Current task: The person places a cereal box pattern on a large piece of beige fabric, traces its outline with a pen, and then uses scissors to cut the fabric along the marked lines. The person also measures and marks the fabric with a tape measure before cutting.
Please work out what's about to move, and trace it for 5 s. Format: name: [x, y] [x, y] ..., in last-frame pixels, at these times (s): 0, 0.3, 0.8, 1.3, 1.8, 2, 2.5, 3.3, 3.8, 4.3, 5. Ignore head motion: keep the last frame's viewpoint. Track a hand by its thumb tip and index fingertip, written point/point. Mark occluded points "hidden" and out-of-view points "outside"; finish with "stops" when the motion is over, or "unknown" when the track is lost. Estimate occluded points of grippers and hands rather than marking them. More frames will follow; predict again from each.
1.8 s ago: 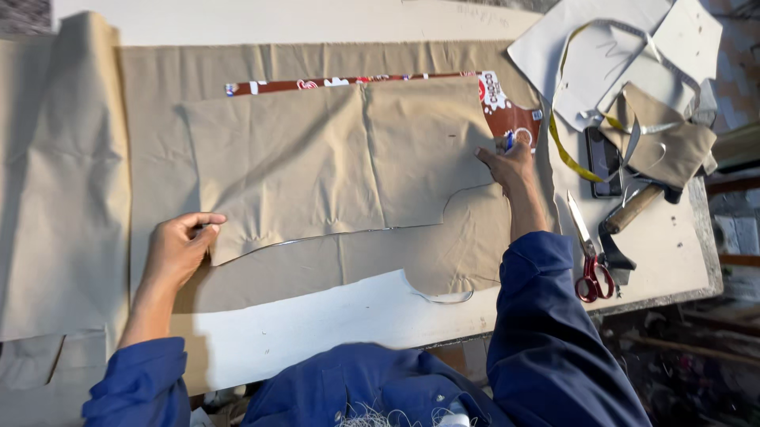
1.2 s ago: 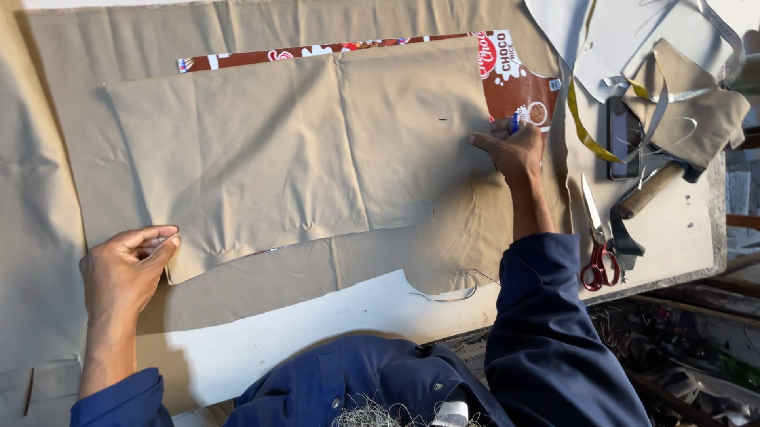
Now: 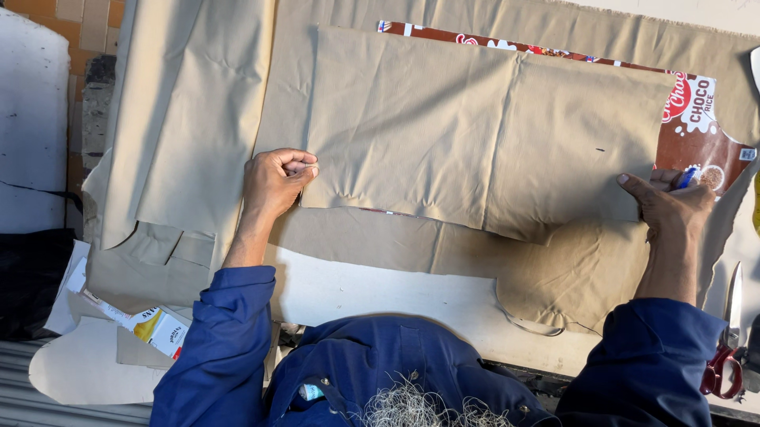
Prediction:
small cut beige fabric piece: [481, 133] [462, 142] [454, 138] [482, 135] [488, 134] [481, 122] [473, 132] [480, 130] [482, 129] [466, 137] [480, 133]
left hand: [315, 170]/[311, 160] [317, 174]/[314, 162] [307, 180]/[302, 168] [369, 182]/[374, 154] [388, 179]/[394, 143] [336, 165]/[324, 135] [336, 143]/[312, 135] [335, 129]/[304, 114] [336, 128]/[305, 113] [334, 132]/[299, 118] [332, 125]/[298, 117]
right hand: [618, 181]/[654, 177] [623, 177]/[656, 172] [620, 176]/[649, 177] [624, 172]/[655, 176] [625, 169]/[664, 173] [622, 165]/[659, 167] [624, 169]/[655, 180] stops

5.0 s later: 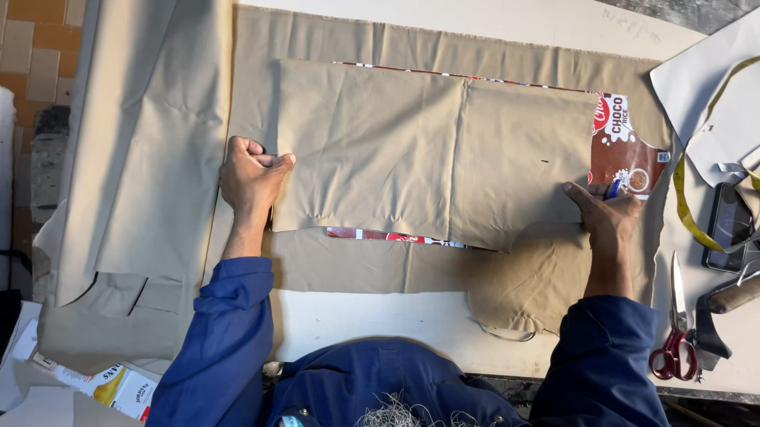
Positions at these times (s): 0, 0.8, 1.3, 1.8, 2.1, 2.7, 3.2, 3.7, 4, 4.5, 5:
small cut beige fabric piece: [433, 157] [420, 159] [422, 159] [433, 153] [407, 164] [373, 144] [181, 124] [139, 159] [139, 159] [139, 159] [144, 134]
blue pen: [613, 190] [613, 189] [615, 190] [598, 175] [509, 174] [393, 219] [436, 235] [378, 236] [374, 236] [503, 232] [433, 203]
left hand: [293, 157]/[258, 151] [289, 163]/[254, 155] [294, 160]/[259, 155] [309, 146]/[292, 128] [354, 121]/[361, 114] [355, 161]/[339, 148] [173, 151]/[146, 102] [344, 222]/[341, 167] [344, 222]/[341, 168] [308, 176]/[284, 136] [55, 81]/[48, 87]
right hand: [566, 185]/[585, 195] [566, 187]/[583, 197] [567, 187]/[586, 193] [551, 171]/[572, 182] [464, 184]/[473, 162] [374, 214]/[373, 191] [466, 211]/[427, 235] [362, 240]/[361, 234] [359, 241]/[359, 233] [487, 229]/[483, 236] [399, 217]/[401, 206]

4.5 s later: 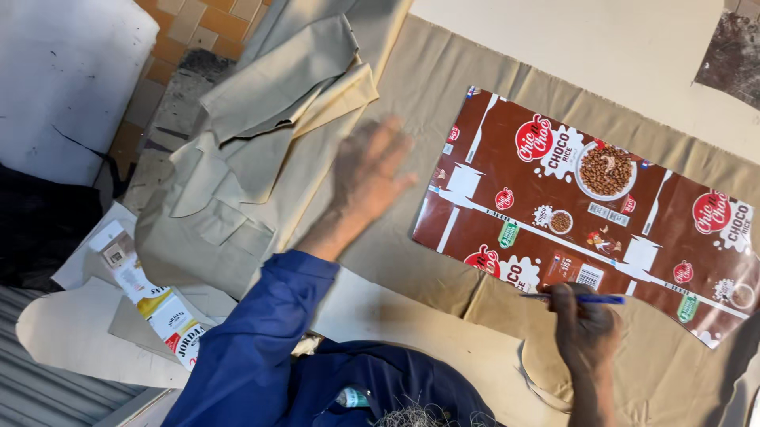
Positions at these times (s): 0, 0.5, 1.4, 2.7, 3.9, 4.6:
small cut beige fabric piece: [273, 119] [301, 101] [505, 216] [516, 203] [532, 203] [532, 203]
blue pen: [576, 298] [523, 246] [653, 311] [693, 249] [409, 216] [456, 234]
left hand: [411, 180]/[408, 139] [267, 39]/[257, 42] [371, 174]/[345, 148] [391, 186]/[373, 158] [424, 275]/[404, 231] [411, 243]/[391, 214]
right hand: [561, 289]/[552, 294] [485, 247]/[487, 237] [604, 308]/[622, 304] [641, 246]/[689, 250] [394, 218]/[391, 212] [432, 220]/[425, 209]

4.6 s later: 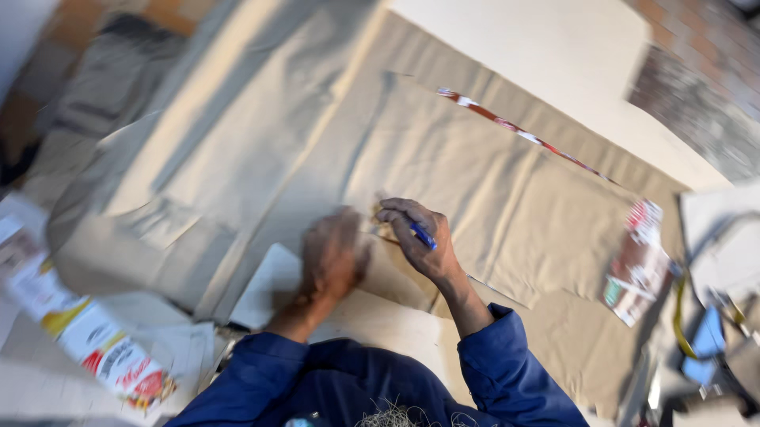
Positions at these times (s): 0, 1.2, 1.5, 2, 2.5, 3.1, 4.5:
small cut beige fabric piece: [493, 196] [556, 196] [583, 237] [591, 227] [739, 298] hidden outside
brown cereal box pattern: [639, 261] [639, 261] [639, 261] [639, 261] [639, 261] [525, 208] [502, 188]
blue pen: [418, 231] [548, 243] [610, 275] [535, 253] [699, 319] [632, 298] [640, 293]
left hand: [372, 240]/[352, 210] [484, 249]/[499, 213] [458, 240]/[471, 224] [444, 242]/[466, 218] [366, 190]/[371, 180] [375, 214]/[378, 190] [353, 195]/[357, 160]
right hand: [395, 217]/[388, 206] [542, 219]/[554, 203] [603, 259]/[615, 247] [536, 235]/[558, 221] [703, 305]/[714, 312] [612, 276]/[644, 281] [602, 267]/[644, 274]

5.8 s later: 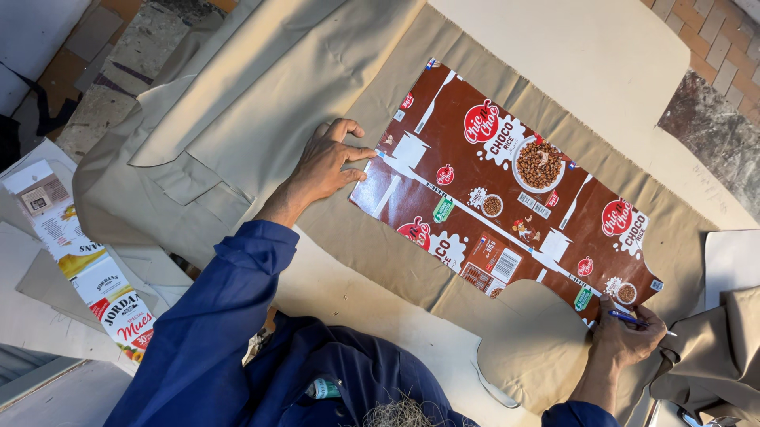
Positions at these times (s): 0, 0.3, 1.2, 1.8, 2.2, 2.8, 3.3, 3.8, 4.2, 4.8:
blue pen: [636, 323] [637, 322] [636, 324] [635, 324] [633, 323] [535, 240] [382, 187] [405, 148] [466, 60] [524, 171]
left hand: [366, 183]/[377, 157] [358, 211]/[373, 160] [360, 213]/[355, 191] [363, 204]/[353, 186] [360, 203]/[356, 186] [410, 274]/[403, 225] stops
right hand: [603, 290]/[646, 303] [607, 289]/[645, 304] [605, 292]/[644, 307] [605, 293]/[642, 306] [604, 292]/[643, 304] [521, 218]/[502, 214] [371, 191]/[366, 196] [389, 156]/[387, 159] [449, 65]/[443, 71] [502, 170]/[496, 177]

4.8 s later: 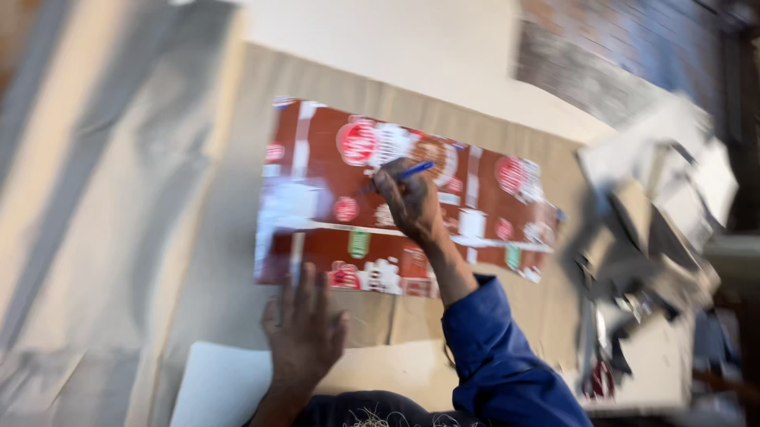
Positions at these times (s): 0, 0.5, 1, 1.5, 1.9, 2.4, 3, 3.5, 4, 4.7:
brown cereal box pattern: [404, 208] [404, 208] [408, 193] [516, 172] [643, 173] [649, 184] stops
blue pen: [406, 174] [590, 254] [603, 240] [667, 256] [710, 266] [621, 340] [613, 307] [635, 329] stops
large beige fabric sheet: [237, 213] [237, 213] [237, 213] [237, 213] [237, 213] [385, 201] [331, 226] [341, 278] [327, 260] hidden
red-handled scissors: [597, 356] [597, 356] [597, 356] [597, 356] [597, 356] [597, 356] [597, 356] [597, 356] [597, 356] [614, 363]
left hand: [344, 316]/[319, 274] [336, 297]/[322, 256] [339, 291]/[326, 251] [317, 291]/[294, 251] [324, 291]/[307, 255] [476, 370]/[490, 348] [420, 390]/[419, 385] [442, 399]/[430, 384] [264, 346]/[206, 393] unknown
right hand: [388, 175]/[385, 183] [556, 236]/[549, 237] [560, 213]/[562, 218] [641, 195]/[643, 199] [688, 235]/[683, 236] [586, 334]/[607, 320] [595, 308]/[600, 291] [554, 355]/[551, 350] [524, 382]/[528, 382] [560, 385]/[563, 379]

